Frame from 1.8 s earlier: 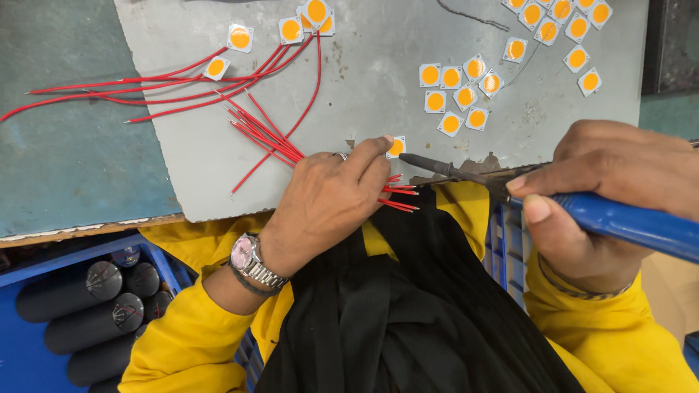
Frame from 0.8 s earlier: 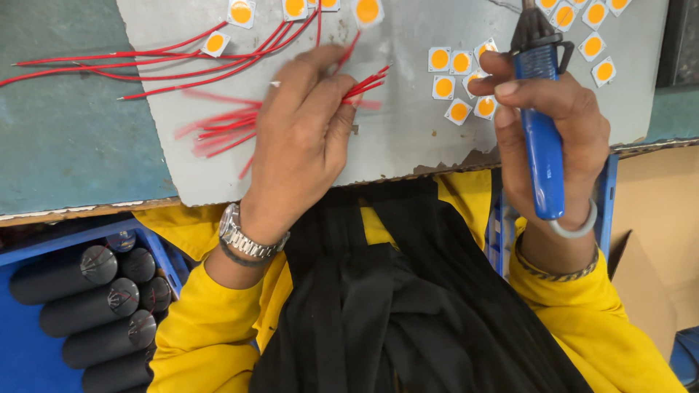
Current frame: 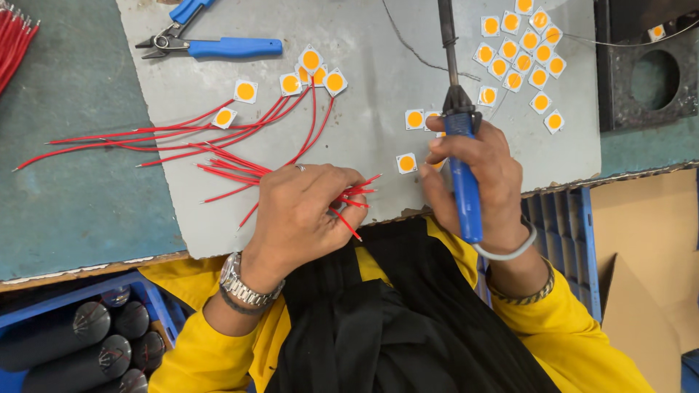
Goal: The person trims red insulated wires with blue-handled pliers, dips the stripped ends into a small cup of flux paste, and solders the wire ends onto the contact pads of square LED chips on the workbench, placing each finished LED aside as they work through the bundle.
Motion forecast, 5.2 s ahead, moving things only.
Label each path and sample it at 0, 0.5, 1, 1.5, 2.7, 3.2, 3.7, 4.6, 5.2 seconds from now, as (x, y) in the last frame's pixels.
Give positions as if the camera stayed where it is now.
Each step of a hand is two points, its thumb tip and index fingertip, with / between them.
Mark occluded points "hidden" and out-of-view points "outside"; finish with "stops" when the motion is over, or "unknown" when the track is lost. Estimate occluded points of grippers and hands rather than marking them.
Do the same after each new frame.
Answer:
blue soldering iron: (461, 147) (425, 165) (498, 177) (571, 223) (543, 219) (560, 220) (531, 149) (448, 153) (449, 147)
bundle of red wires: (278, 181) (290, 181) (296, 183) (296, 183) (309, 193) (312, 197) (308, 194) (295, 178) (300, 192)
square LED chip: (406, 164) (393, 172) (391, 174) (391, 173) (393, 172) (393, 173) (394, 173) (412, 177) (379, 150)
square LED chip: (415, 119) (415, 119) (415, 119) (415, 119) (415, 119) (415, 119) (415, 119) (392, 163) (393, 160)
left hand: (356, 192)/(354, 183) (368, 208)/(360, 193) (370, 207)/(367, 182) (371, 196)/(360, 187) (373, 201)/(369, 196) (375, 202)/(366, 204) (377, 210)/(373, 192) (367, 178)/(370, 158) (369, 181)/(370, 162)
right hand: (427, 165)/(440, 143) (398, 182)/(404, 159) (463, 176)/(484, 145) (543, 206)/(544, 203) (493, 206)/(503, 196) (517, 202)/(523, 191) (498, 152)/(506, 122) (399, 162)/(428, 134) (399, 160)/(430, 128)

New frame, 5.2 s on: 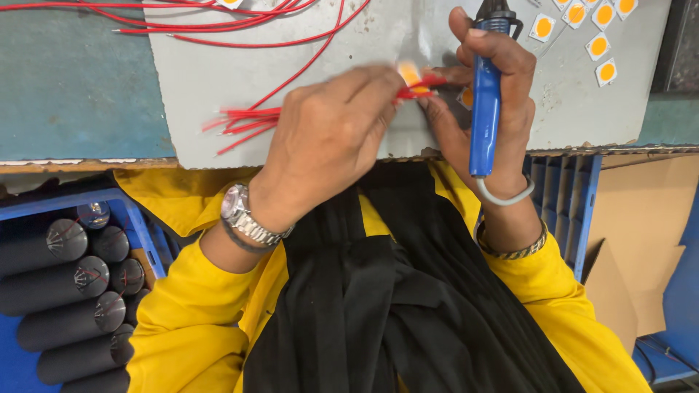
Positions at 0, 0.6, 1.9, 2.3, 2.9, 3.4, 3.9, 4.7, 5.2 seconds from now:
blue soldering iron: (487, 82) (491, 76) (469, 105) (534, 116) (602, 160) (577, 168) (594, 159) (648, 150) (530, 120)
bundle of red wires: (311, 110) (307, 92) (303, 99) (304, 103) (312, 106) (312, 105) (316, 109) (317, 115) (301, 103)
square LED chip: (408, 74) hidden outside stops
square LED chip: (421, 90) (419, 86) (416, 99) (415, 103) (417, 104) (417, 102) (417, 101) (417, 104) (405, 4)
left hand: (391, 110)/(397, 85) (392, 105)/(390, 90) (393, 132)/(384, 117) (386, 142)/(385, 114) (377, 133)/(375, 127) (378, 131)/(373, 127) (382, 133)/(375, 130) (381, 138)/(382, 127) (385, 108)/(384, 74)
right hand: (424, 96)/(474, 53) (431, 90)/(479, 45) (418, 114)/(457, 70) (498, 110)/(531, 66) (564, 143)/(571, 143) (515, 144)/(530, 139) (544, 137)/(558, 123) (640, 137)/(659, 109) (488, 115)/(516, 92)

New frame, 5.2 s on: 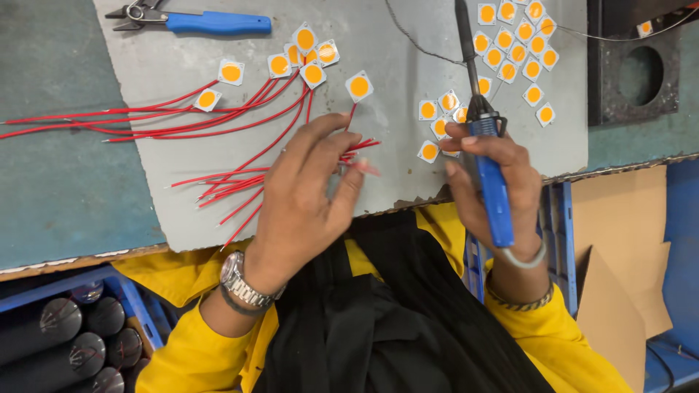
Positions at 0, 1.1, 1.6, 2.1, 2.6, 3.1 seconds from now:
blue soldering iron: (488, 164) (440, 173) (439, 180) (594, 214) (549, 225) (540, 228)
bundle of red wires: (278, 177) (279, 177) (292, 182) (295, 181) stops
square LED chip: (359, 86) (394, 147) stops
square LED chip: (428, 152) (397, 169) stops
left hand: (356, 169)/(351, 143) (369, 194)/(366, 181) (367, 214)/(363, 192) (367, 199)/(364, 190) stops
right hand: (452, 161)/(471, 142) (404, 175)/(423, 153) (403, 179)/(422, 157) (573, 213)/(581, 179) (509, 209)/(520, 198) (492, 205)/(502, 197)

